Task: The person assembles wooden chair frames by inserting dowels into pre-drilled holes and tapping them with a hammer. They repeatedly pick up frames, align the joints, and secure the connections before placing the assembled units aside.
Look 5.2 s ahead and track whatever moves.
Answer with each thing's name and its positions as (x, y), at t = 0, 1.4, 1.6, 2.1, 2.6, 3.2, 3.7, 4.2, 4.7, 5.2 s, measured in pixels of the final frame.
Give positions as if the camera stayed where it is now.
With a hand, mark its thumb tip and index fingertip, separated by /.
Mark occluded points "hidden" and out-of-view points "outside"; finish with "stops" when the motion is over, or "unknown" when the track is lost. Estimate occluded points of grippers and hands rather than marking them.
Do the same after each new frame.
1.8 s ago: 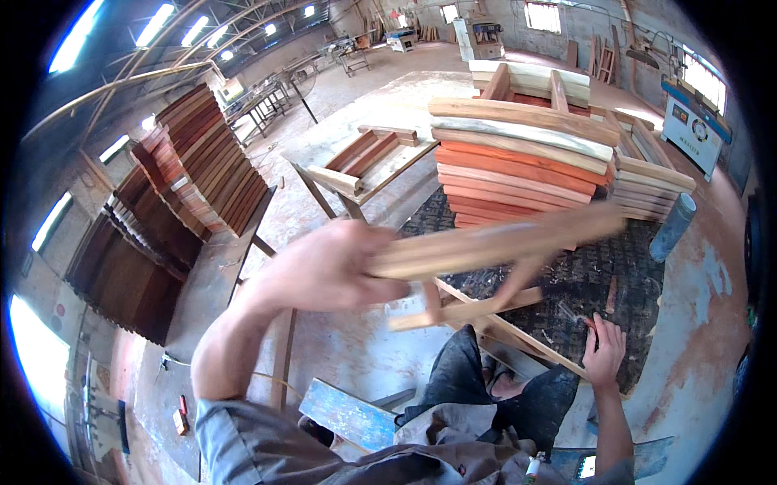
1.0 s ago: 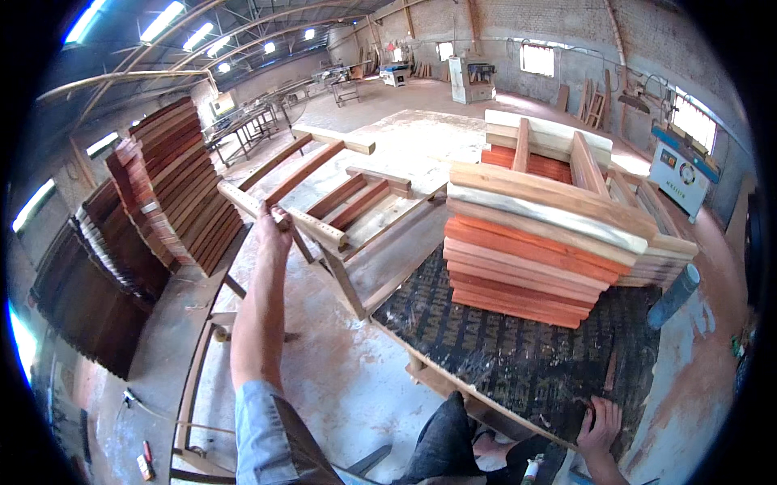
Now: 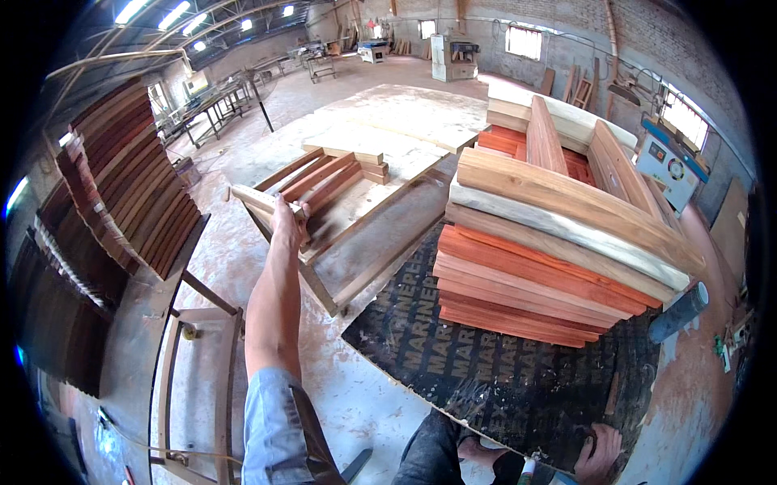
wooden chair frame with tan rails and two reddish slats: (310, 182) (324, 187) (321, 193) (321, 193) (321, 193) (321, 193) (321, 193) hidden hidden hidden
wooden chair frame with pale drilled rail: (573, 170) (573, 170) (573, 170) (586, 161) (614, 51) (627, 400) (565, 368) (576, 390) (581, 391) (575, 381)
straight chisel with brown wooden handle: (613, 388) (613, 388) (613, 388) (613, 388) (613, 388) (613, 388) (613, 388) (608, 379) (581, 442) (572, 444)
bent-neck scraper with red handle: (590, 434) (591, 436) (589, 433) (583, 427) (588, 427) (598, 426) (633, 380) (624, 398) stops
left hand: (278, 192)/(288, 200) (293, 204)/(278, 218) (284, 182)/(262, 189) (565, 231)/(570, 177) (634, 9)/outside (729, 370)/(744, 286) (606, 335)/(599, 291) (670, 350)/(623, 316) (665, 353)/(634, 304) (663, 335)/(621, 280)
right hand: (590, 439)/(596, 424) (588, 439)/(595, 427) (584, 436)/(590, 425) (579, 432)/(586, 422) (580, 430)/(585, 421) (591, 429)/(596, 417) (621, 383)/(628, 374) (593, 388)/(596, 385) (553, 467)/(571, 442) (547, 469)/(565, 443)

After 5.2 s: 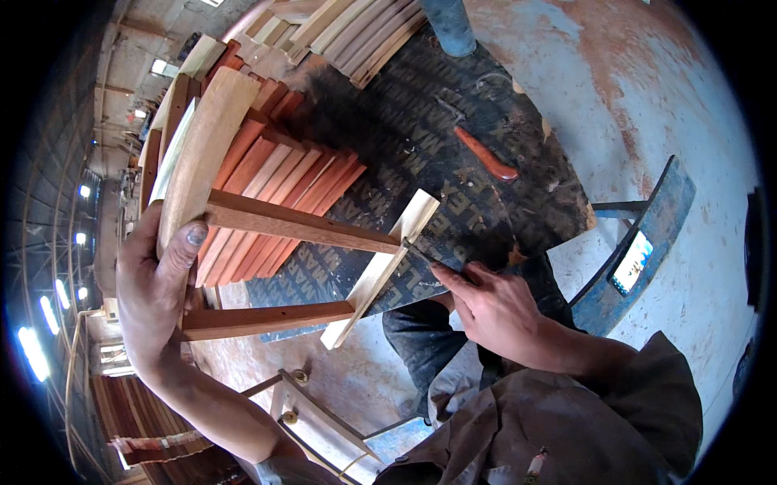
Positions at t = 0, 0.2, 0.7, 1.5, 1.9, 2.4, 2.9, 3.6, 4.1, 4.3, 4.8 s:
straight chisel with brown wooden handle: (435, 263) (432, 260) (434, 256) (431, 259) (443, 258) (422, 251) (403, 284) (397, 283) (399, 279) (395, 276) (392, 273)
left hand: (194, 221)/(187, 208) (191, 213)/(183, 187) (192, 200)/(184, 184) (178, 213)/(170, 212) (185, 209)/(177, 205) (188, 213)/(183, 208) (202, 208)/(193, 226) (209, 185)/(193, 246) (218, 215)/(192, 227) (212, 200)/(191, 229) (212, 172)/(197, 228)
right hand: (459, 294)/(438, 261) (460, 296)/(438, 263) (467, 298)/(444, 263) (457, 301)/(435, 261) (472, 306)/(450, 268) (448, 285)/(425, 255) (458, 305)/(429, 279) (453, 299)/(423, 275) (451, 291)/(422, 266) (448, 288)/(420, 264) (444, 282)/(416, 261)

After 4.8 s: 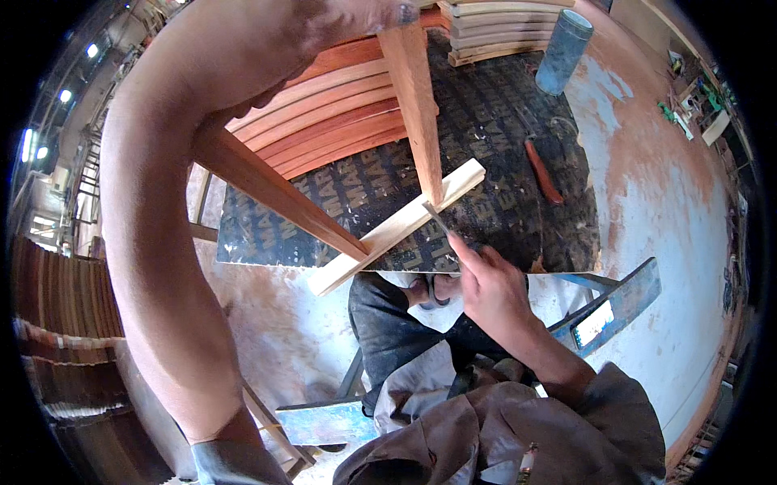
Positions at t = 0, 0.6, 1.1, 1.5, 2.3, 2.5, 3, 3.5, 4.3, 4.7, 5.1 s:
wooden chair frame with pale drilled rail: (358, 158) (353, 161) (356, 161) (361, 155) (368, 153) (360, 161) (338, 165) (339, 180) (330, 181) (332, 183) (326, 187)
straight chisel with brown wooden handle: (446, 229) (452, 239) (408, 235) (400, 272) (393, 269) (397, 275) (371, 291) (371, 291) (366, 290) (366, 287) (380, 302)
left hand: (470, 7)/(330, 44) (461, 7)/(329, 47) outside/(315, 44) (382, 5)/(300, 37) (383, 6)/(304, 35) outside/(318, 34) outside/(311, 56) outside/(331, 47) outside/(329, 49) outside/(316, 59) (373, 9)/(290, 73)
right hand: (468, 265)/(454, 232) (476, 285)/(468, 243) (438, 282)/(424, 241) (413, 317)/(405, 273) (407, 315)/(397, 275) (412, 319)/(399, 283) (406, 326)/(390, 289) (403, 322)/(388, 288) (403, 322)/(384, 289) (398, 319)/(383, 283) (422, 335)/(403, 301)

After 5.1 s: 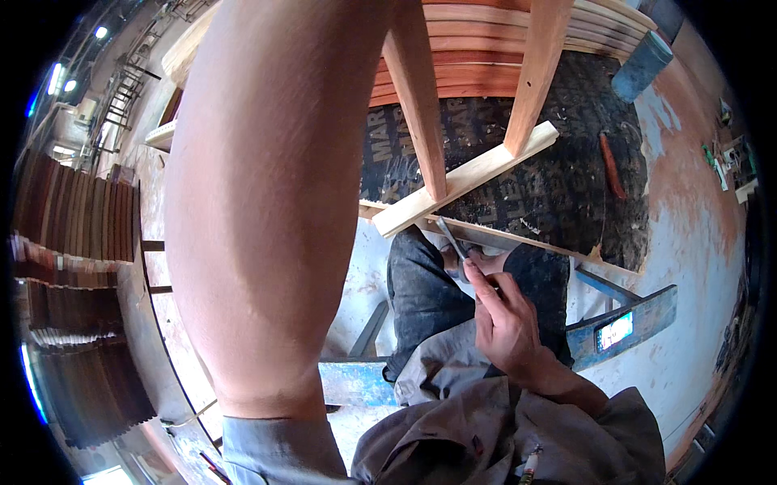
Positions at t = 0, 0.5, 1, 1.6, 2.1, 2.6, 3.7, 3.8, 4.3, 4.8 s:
wooden chair frame with pale drilled rail: (476, 97) (470, 102) (467, 100) (476, 80) (491, 69) (522, 87) (546, 79) (541, 77) (527, 74) (530, 81)
straight chisel with brown wooden handle: (459, 251) (455, 235) (447, 222) (460, 236) (589, 117) (592, 137) stops
bent-neck scraper with red handle: (609, 159) (609, 159) (609, 159) (609, 159) (614, 168) (617, 176) (553, 183) (549, 191) (537, 213) (530, 192)
left hand: outside outside outside outside outside outside outside outside (597, 4)/outside (618, 6)/outside
right hand: (481, 298)/(473, 258) (471, 282)/(467, 243) (460, 263)/(457, 227) (484, 268)/(477, 229) (587, 155)/(592, 125) (610, 208)/(623, 179) (543, 206)/(547, 167) (547, 214)/(552, 173) (539, 252)/(547, 203) (526, 221)/(533, 173)

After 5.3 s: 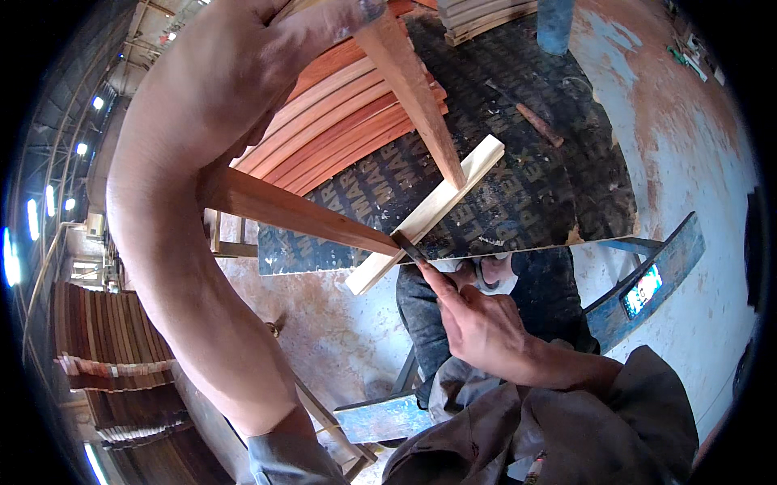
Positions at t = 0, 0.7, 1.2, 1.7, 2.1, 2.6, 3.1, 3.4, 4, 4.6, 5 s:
wooden chair frame with pale drilled rail: (358, 160) (358, 162) (356, 168) (354, 165) (367, 155) (368, 153) (433, 196) (501, 244) (527, 262) (483, 196) (432, 161)
bent-neck scraper with red handle: (431, 270) (417, 310) (401, 294) (389, 294) (457, 319) (502, 319) (623, 269) (703, 270) (735, 296) (618, 88) (566, 120)
left hand: outside/(307, 52) outside/(316, 53) outside/(315, 56) outside/(304, 55) (379, 18)/(311, 30) (311, 45)/outside (322, 78)/(287, 12) (383, 128)/(384, 74) (454, 176)/(463, 142) (420, 207)/(396, 50) (406, 74)/(306, 71)
right hand: (444, 304)/(430, 251) (451, 338)/(427, 290) (433, 322)/(410, 269) (437, 323)/(413, 271) (489, 340)/(470, 298) (507, 340)/(497, 308) (585, 261)/(571, 244) (670, 266)/(654, 226) (693, 274)/(680, 254) (585, 103)/(571, 101) (564, 140)/(568, 127)

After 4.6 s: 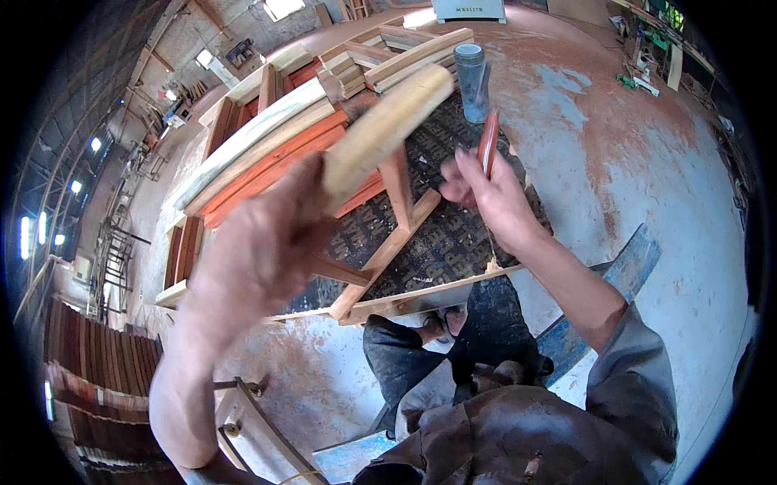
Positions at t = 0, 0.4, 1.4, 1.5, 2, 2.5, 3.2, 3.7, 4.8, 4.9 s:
wooden chair frame with pale drilled rail: (364, 224) (349, 214) (345, 217) (350, 216) (347, 215) stops
straight chisel with brown wooden handle: (456, 179) (456, 179) (473, 216) (477, 233) (453, 238) (463, 234) (450, 244) (452, 262) (428, 251) (427, 252)
bent-neck scraper with red handle: (488, 139) (486, 176) (469, 193) stops
left hand: (331, 231)/(320, 159) (328, 169)/(284, 166) (329, 171)/(308, 147) (328, 175)/(305, 147) (324, 189)/(297, 151) (328, 184)/(293, 139) (302, 173)/(272, 144) (311, 157)/(273, 144) (312, 144)/(280, 145) (310, 144)/(280, 146)
right hand: (465, 159)/(463, 160) (489, 192)/(492, 180) (493, 237)/(487, 219) (494, 244)/(477, 225) (486, 239)/(458, 234) (502, 239)/(466, 233) (487, 249)/(454, 243) (465, 294)/(454, 264) (445, 290)/(434, 255) (442, 290)/(431, 255)

